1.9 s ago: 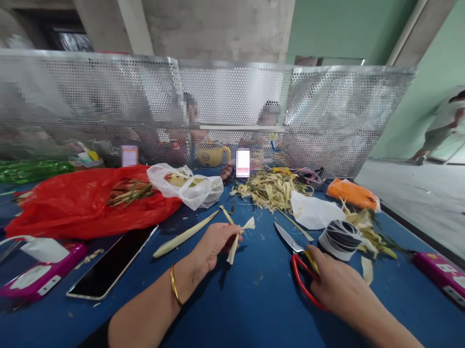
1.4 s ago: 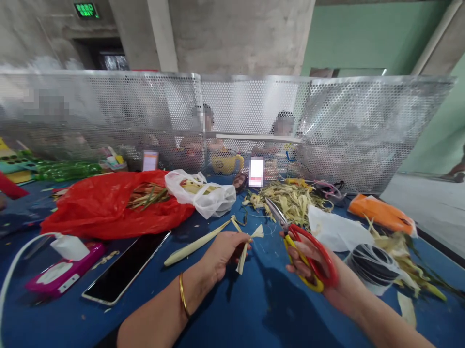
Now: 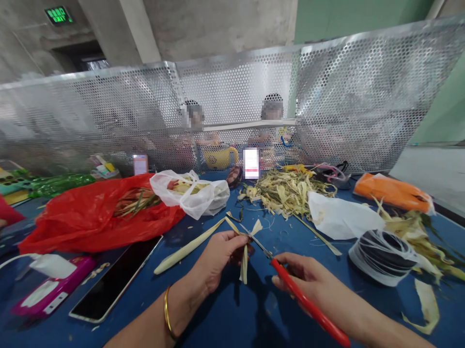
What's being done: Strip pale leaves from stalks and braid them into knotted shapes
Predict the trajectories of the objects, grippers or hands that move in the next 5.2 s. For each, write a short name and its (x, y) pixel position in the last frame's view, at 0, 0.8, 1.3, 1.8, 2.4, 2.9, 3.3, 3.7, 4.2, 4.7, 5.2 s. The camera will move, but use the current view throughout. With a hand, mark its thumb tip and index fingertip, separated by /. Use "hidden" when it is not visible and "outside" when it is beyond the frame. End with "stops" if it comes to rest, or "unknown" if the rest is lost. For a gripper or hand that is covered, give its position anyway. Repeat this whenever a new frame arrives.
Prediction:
red and yellow handled scissors: (279, 267) (279, 265) (288, 254) (281, 263) (280, 260) (287, 246) (281, 264) (282, 263) (284, 256) stops
small knotted husk braid: (246, 242) (244, 242) (248, 242) (249, 248) (249, 249) (243, 229) (234, 226) (236, 229) (239, 233) (237, 232) (233, 232)
left hand: (253, 237)/(252, 244) (251, 233)/(251, 240) (252, 233)/(255, 239) (252, 237)/(256, 245) (253, 233)/(256, 247) (244, 224)/(246, 224) (232, 215)/(233, 216) (234, 217)/(234, 219) (238, 221)/(241, 222) stops
right hand: (266, 280)/(272, 281) (264, 269)/(275, 282) (278, 270)/(276, 258) (274, 278)/(278, 279) (275, 274)/(274, 270) (287, 260)/(278, 242) (281, 291)/(279, 279) (282, 285)/(275, 263) (280, 275)/(276, 248) (283, 273)/(277, 258) (280, 277)/(276, 261)

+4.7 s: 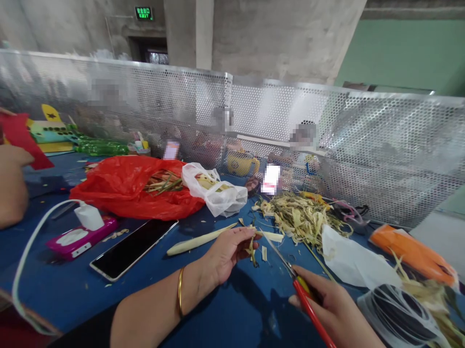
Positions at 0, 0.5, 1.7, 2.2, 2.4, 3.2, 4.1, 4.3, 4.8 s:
red and yellow handled scissors: (295, 280) (295, 282) (291, 282) (297, 297) (297, 297) (295, 285) (292, 241) (299, 268) (307, 249)
small knotted husk braid: (252, 242) (249, 241) (261, 243) (268, 252) (271, 263) hidden hidden hidden hidden
long pale husk leaf: (200, 240) (200, 240) (200, 240) (200, 240) (200, 240) (200, 240) (228, 228) (222, 231) (218, 235)
left hand: (256, 231)/(256, 233) (257, 229)/(255, 233) (265, 249)/(266, 241) (274, 264)/(273, 248) (278, 282)/(278, 259) (257, 246)/(258, 240) (228, 228)/(228, 228) (218, 238)/(213, 233) (222, 235)/(218, 236)
right hand: (291, 296)/(285, 280) (287, 300)/(283, 283) (300, 294)/(294, 266) (290, 266)/(288, 253) (274, 265)/(276, 269) (322, 311)/(304, 290) (290, 246)/(291, 251) (307, 282)/(295, 273) (313, 259)/(302, 249)

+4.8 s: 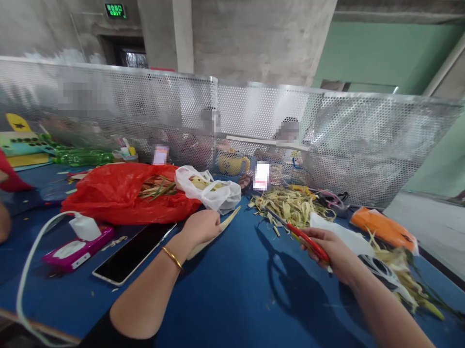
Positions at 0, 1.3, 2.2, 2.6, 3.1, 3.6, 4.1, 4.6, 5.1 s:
long pale husk leaf: (217, 230) (259, 236) (264, 253) (265, 258) (264, 257) (263, 256) (269, 247) (263, 244) (254, 242)
left hand: (221, 229)/(217, 231) (256, 230)/(251, 232) (263, 247)/(259, 243) (266, 244)/(259, 241) (265, 243)/(259, 239) (265, 245)/(263, 242) (269, 249)/(266, 251) (259, 243)/(261, 246) (251, 235)/(251, 236)
right hand: (302, 240)/(293, 233) (271, 253)/(268, 260) (263, 252)/(270, 257) (270, 248)/(271, 256) (271, 248)/(270, 254) (269, 260)/(267, 262) (267, 252)/(273, 263) (269, 251)/(274, 258) (279, 245)/(277, 247)

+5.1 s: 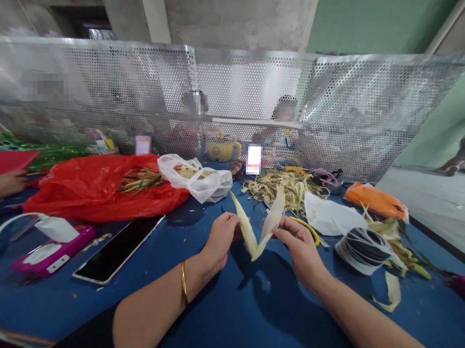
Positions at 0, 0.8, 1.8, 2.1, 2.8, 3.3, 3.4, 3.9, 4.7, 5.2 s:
long pale husk leaf: (246, 227) (232, 212) stops
pale husk strip: (273, 218) (259, 232) (254, 229) (256, 232) (263, 246) (263, 260) (261, 260) (258, 257) stops
left hand: (243, 220)/(243, 221) (268, 232)/(258, 235) (262, 228)/(251, 234) (265, 234)/(256, 235) (258, 215)/(263, 232) (271, 239)/(266, 244) (271, 239)/(266, 244) (266, 232)/(265, 242) (265, 231)/(264, 243) (263, 228)/(262, 241)
right hand: (272, 228)/(270, 230) (263, 235)/(269, 243) (263, 248)/(252, 245) (260, 250)/(251, 254) (263, 235)/(270, 242) (262, 231)/(263, 233) (262, 230)/(266, 235) (263, 232)/(270, 238) stops

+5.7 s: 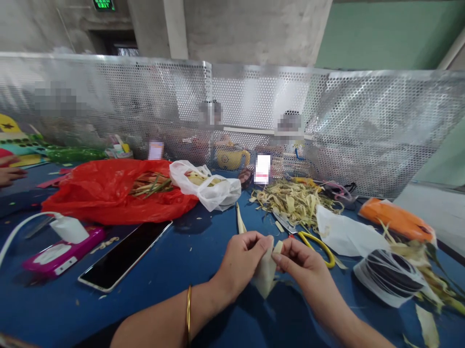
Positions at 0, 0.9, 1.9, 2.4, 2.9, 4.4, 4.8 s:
pale husk strip: (266, 268) (285, 256) (280, 254) (284, 252) (283, 252) (287, 249) (291, 247)
left hand: (273, 236)/(269, 255) (288, 226)/(286, 240) (283, 226)/(282, 243) (289, 236)/(283, 247) (289, 238)/(283, 248) (289, 231)/(279, 243) (296, 238)/(287, 250)
right hand: (272, 252)/(280, 263) (293, 240)/(302, 255) (285, 240)/(292, 253) (291, 237)/(294, 246) (290, 239)/(291, 246) (296, 239)/(294, 244) (301, 229)/(301, 238)

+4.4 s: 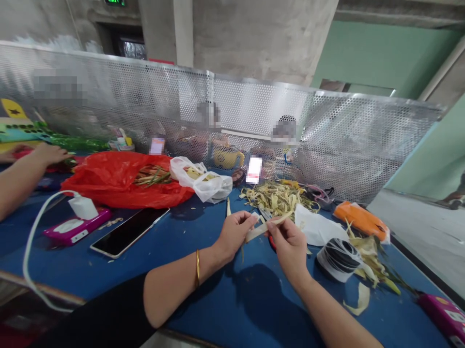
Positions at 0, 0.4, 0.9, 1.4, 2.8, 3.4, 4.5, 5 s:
long pale husk leaf: (228, 210) (228, 210) (228, 210) (228, 210) (238, 222) (266, 223) (256, 247) (251, 245)
pale husk strip: (261, 229) (263, 228) (261, 236) (266, 230) (265, 225) (273, 243) stops
left hand: (263, 216)/(256, 226) (268, 221)/(262, 232) (267, 224)/(264, 233) (261, 220)/(258, 229) (242, 223)/(234, 229) (256, 209)/(252, 217) (263, 232)/(255, 229) (260, 232)/(255, 227)
right hand: (268, 222)/(267, 226) (273, 216)/(274, 223) (267, 219)/(268, 223) (281, 218)/(275, 227) (265, 228)/(270, 226) (277, 219)/(277, 219) (269, 218)/(270, 223) (264, 223)/(270, 228)

